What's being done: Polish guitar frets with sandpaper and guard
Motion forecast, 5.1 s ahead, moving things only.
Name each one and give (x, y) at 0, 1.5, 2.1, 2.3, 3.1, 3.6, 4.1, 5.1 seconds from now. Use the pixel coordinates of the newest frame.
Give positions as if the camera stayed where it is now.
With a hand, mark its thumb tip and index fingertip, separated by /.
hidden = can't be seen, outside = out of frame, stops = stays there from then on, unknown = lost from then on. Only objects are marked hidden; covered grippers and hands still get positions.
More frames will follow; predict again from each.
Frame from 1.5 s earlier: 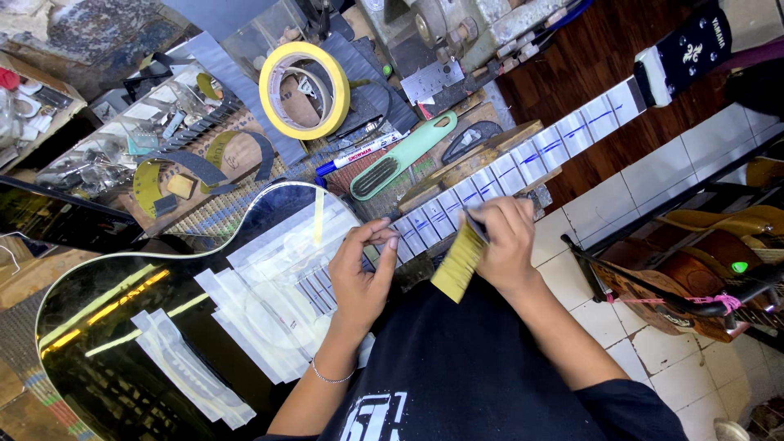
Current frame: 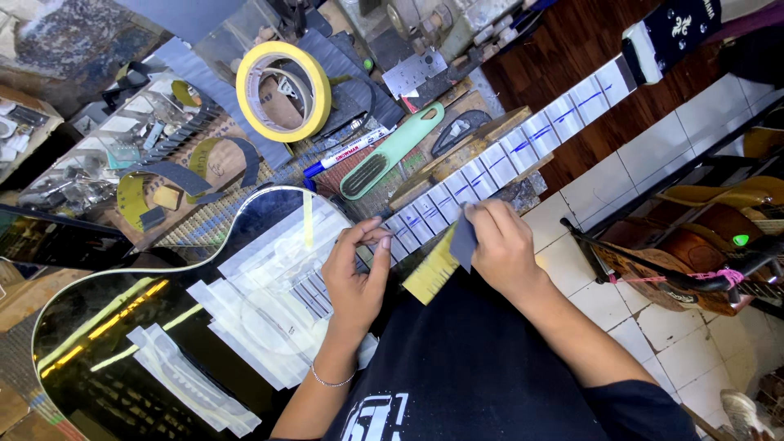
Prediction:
folded gray and yellow sandpaper strip: (443, 257) (424, 220) (439, 252) (424, 230) (443, 254) (487, 280) (498, 237) (476, 227)
left hand: (384, 238)/(378, 219) (383, 235)/(378, 215) (382, 235)/(377, 217) (380, 235)/(374, 215) (361, 241)/(347, 209) stops
right hand: (471, 207)/(463, 209) (459, 187)/(451, 187) (468, 204)/(460, 206) (462, 191)/(451, 193) (464, 198)/(460, 205) (469, 226)/(474, 231) (458, 204)/(457, 208) (447, 191)/(452, 207)

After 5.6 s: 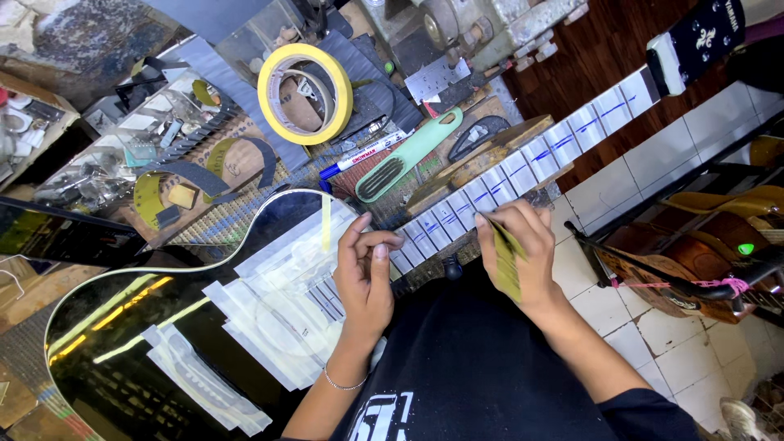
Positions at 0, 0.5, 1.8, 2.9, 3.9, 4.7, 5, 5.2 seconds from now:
folded gray and yellow sandpaper strip: (505, 255) (476, 234) (486, 223) (489, 256) (437, 224) (532, 256) (527, 244) (502, 257)
left hand: (377, 248)/(366, 217) (376, 249)/(365, 217) (375, 252)/(364, 219) (378, 252)/(367, 219) (377, 249)/(366, 216) (382, 257)/(369, 226) outside outside
right hand: (475, 212)/(478, 225) (460, 196)/(471, 207) (462, 197)/(472, 213) (472, 209)/(479, 219) (462, 188)/(466, 192) (494, 249)/(498, 254) (473, 252)/(481, 258) (457, 271)/(466, 271)

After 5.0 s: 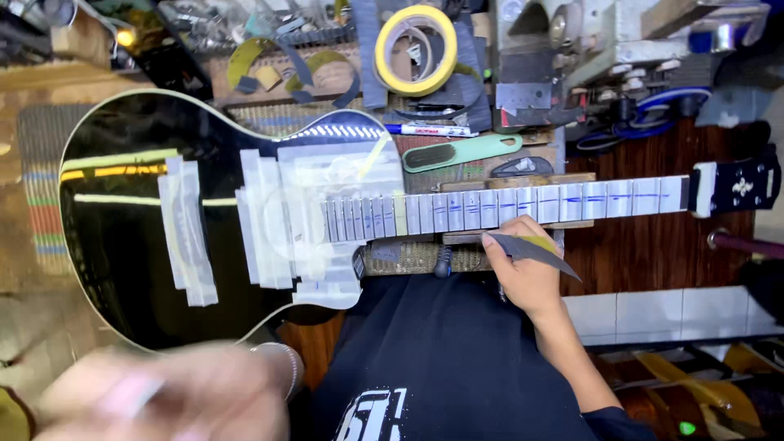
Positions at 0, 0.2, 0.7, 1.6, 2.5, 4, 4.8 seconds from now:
folded gray and yellow sandpaper strip: (533, 251) (508, 251) (517, 252) (477, 280) (462, 336) (459, 335) (440, 304)
left hand: (310, 315)/(279, 330) (291, 376)/(262, 397) (292, 311)/(274, 324) (406, 316)/(388, 288) (394, 328)/(376, 302) (396, 314)/(385, 302) (370, 308)/(355, 287)
right hand: (485, 236)/(488, 246) (464, 244)/(470, 250) (468, 251)/(473, 253) (416, 276)/(418, 276) (399, 345)/(389, 311) (397, 320)/(383, 295) (379, 321)/(373, 274)

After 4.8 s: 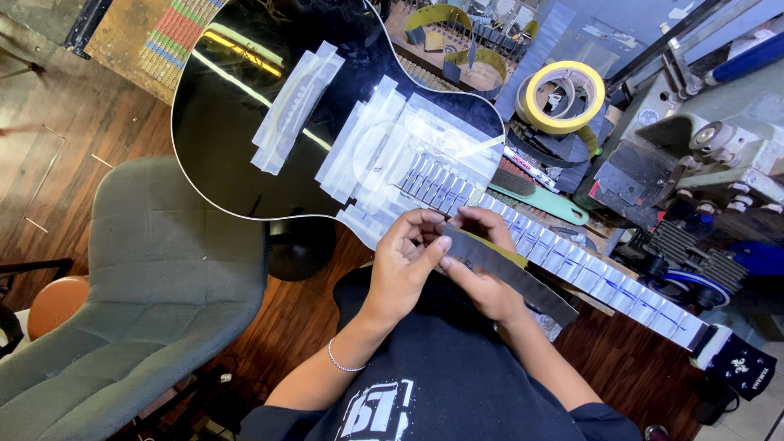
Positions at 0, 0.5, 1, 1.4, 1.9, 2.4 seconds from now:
folded gray and yellow sandpaper strip: (505, 268) (506, 247) (515, 228) (526, 239) (539, 253) (581, 265)
left hand: (447, 237)/(441, 217) (440, 227)/(432, 215) (453, 243)/(460, 246) (469, 252)/(465, 243) (483, 270)/(484, 253) (523, 280)/(520, 245)
right hand: (443, 253)/(461, 216) (448, 223)/(451, 221) (461, 231)/(471, 243) (470, 284)/(477, 222) (485, 256)/(484, 254) (524, 253)/(521, 257)

